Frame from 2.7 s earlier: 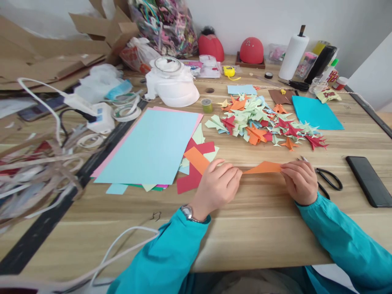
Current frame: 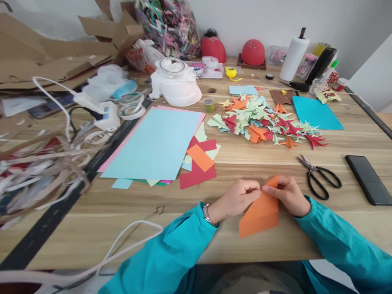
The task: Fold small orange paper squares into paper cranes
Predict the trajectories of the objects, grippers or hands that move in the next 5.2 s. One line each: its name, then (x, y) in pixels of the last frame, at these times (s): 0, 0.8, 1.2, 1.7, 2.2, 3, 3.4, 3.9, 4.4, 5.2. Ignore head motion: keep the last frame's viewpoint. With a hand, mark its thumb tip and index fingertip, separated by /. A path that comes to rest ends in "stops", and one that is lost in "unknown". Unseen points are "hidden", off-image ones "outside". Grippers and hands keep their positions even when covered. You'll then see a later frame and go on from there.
folded orange paper sheet: (262, 211) (269, 192) (267, 195) (264, 199) (262, 197) (257, 174) (265, 177) (268, 174) (269, 173) (268, 169)
left hand: (261, 192)/(253, 200) (252, 190)/(253, 197) (248, 196)/(244, 201) (255, 191)/(249, 199) (257, 187)/(248, 196) (249, 170)/(245, 160) (246, 179)/(255, 166) (254, 184)/(263, 176) (254, 184)/(257, 181) (257, 183)/(251, 175)
right hand: (263, 192)/(265, 194) (279, 168)/(279, 171) (281, 166)/(283, 172) (278, 167)/(277, 171) (284, 163)/(281, 165) (270, 185)/(264, 174) (272, 183)/(270, 173) (273, 186)/(270, 174) (271, 189)/(270, 177) (270, 183)/(278, 158)

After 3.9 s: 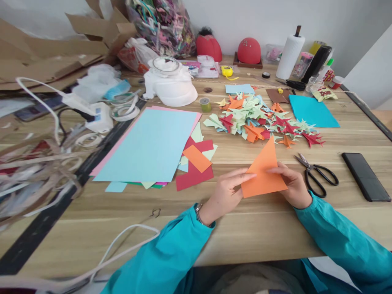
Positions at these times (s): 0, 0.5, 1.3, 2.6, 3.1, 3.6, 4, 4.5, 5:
folded orange paper sheet: (265, 173) (266, 172) (265, 168) (265, 173) (267, 182) (267, 179) (267, 177) (267, 178) (264, 175)
left hand: (251, 184)/(260, 176) (251, 184)/(255, 180) (255, 182)/(248, 174) (257, 179)/(254, 181) (260, 184)/(255, 189) (259, 179)/(256, 185) stops
right hand: (270, 185)/(267, 173) (268, 188)/(267, 176) (267, 182)/(275, 157) (267, 177)/(263, 179) (272, 173)/(271, 172) (266, 182)/(264, 177) (268, 178)/(267, 172) (268, 179)/(267, 173) (262, 188)/(259, 184)

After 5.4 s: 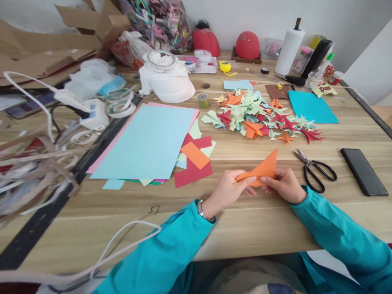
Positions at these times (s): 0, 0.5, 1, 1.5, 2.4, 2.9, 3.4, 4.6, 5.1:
folded orange paper sheet: (262, 171) (261, 172) (261, 172) (261, 172) (269, 168) (262, 162) (268, 168) (262, 171) (262, 169)
left hand: (258, 177)/(256, 184) (262, 186)/(258, 184) (259, 186)/(257, 185) (260, 185)/(256, 184) (250, 180)/(246, 181) (248, 174)/(238, 174) (256, 179)/(250, 174) (263, 189)/(258, 181) (259, 184)/(249, 177)
right hand: (261, 180)/(260, 182) (260, 182)/(261, 185) (259, 188)/(256, 189) (259, 189)/(256, 188) (267, 181)/(271, 182) (270, 173)/(279, 179) (264, 182)/(264, 185) (259, 187)/(256, 182) (264, 181)/(263, 178)

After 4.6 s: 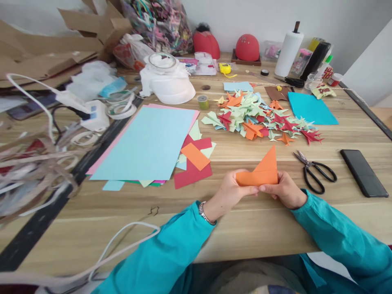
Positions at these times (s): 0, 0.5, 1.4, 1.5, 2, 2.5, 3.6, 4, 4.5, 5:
folded orange paper sheet: (262, 172) (262, 170) (265, 166) (264, 169) (258, 169) (261, 172) (256, 170) (257, 170) (257, 177) (256, 179)
left hand: (263, 190)/(258, 182) (259, 185)/(249, 179) (254, 182)/(259, 180) (255, 183)/(259, 185) (249, 179)/(253, 181) (253, 185)/(254, 189) (251, 184)/(255, 185) (254, 186)/(258, 185) (255, 187)/(258, 186) (256, 187)/(256, 188)
right hand: (259, 188)/(256, 183) (264, 182)/(263, 179) (265, 178)/(269, 182) (263, 182)/(266, 184) (263, 184)/(264, 176) (269, 181)/(263, 184) (272, 177)/(267, 179) (269, 182)/(260, 183) (267, 184)/(257, 184) (265, 190)/(259, 188)

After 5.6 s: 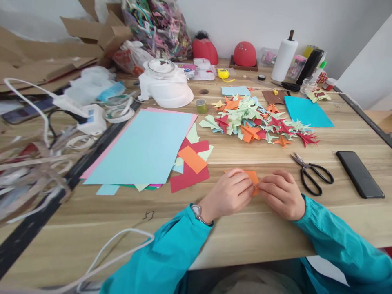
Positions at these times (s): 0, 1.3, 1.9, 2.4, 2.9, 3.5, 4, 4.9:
folded orange paper sheet: (253, 180) (278, 157) (255, 167) (246, 164) (236, 155) (237, 149) (243, 152) (256, 158)
black-handled scissors: (311, 171) (311, 171) (311, 171) (311, 171) (311, 171) (304, 175) (265, 164) (276, 163)
left hand: (255, 193)/(254, 192) (224, 162)/(230, 159) (259, 166)/(254, 165) (251, 161)/(243, 157) (239, 152)/(233, 152) (238, 153)/(237, 150) (244, 151)/(249, 150) (252, 162)/(241, 148)
right hand: (265, 194)/(258, 196) (301, 167)/(302, 164) (268, 174)/(267, 173) (261, 177)/(263, 180) (294, 176)/(289, 172) (304, 181)/(307, 172) (256, 169)/(258, 152) (264, 167)/(265, 152)

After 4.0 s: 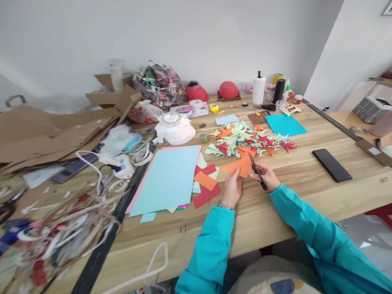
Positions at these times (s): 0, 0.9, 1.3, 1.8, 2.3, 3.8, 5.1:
folded orange paper sheet: (240, 167) (250, 169) (248, 166) (249, 169) (236, 165) (233, 167) (239, 172)
black-handled scissors: (257, 171) (265, 170) (263, 171) (264, 172) (263, 178) (257, 184) (261, 181)
left hand: (241, 166)/(244, 164) (248, 172)/(238, 164) (249, 171)/(239, 161) (254, 174)/(252, 169) (240, 166)/(239, 167) (237, 167)/(238, 169) (245, 173)/(237, 166)
right hand: (251, 177)/(251, 164) (257, 174)/(256, 163) (255, 174)/(256, 163) (254, 173)/(256, 163) (259, 171)/(249, 175) (252, 180)/(245, 187) (258, 172)/(249, 191)

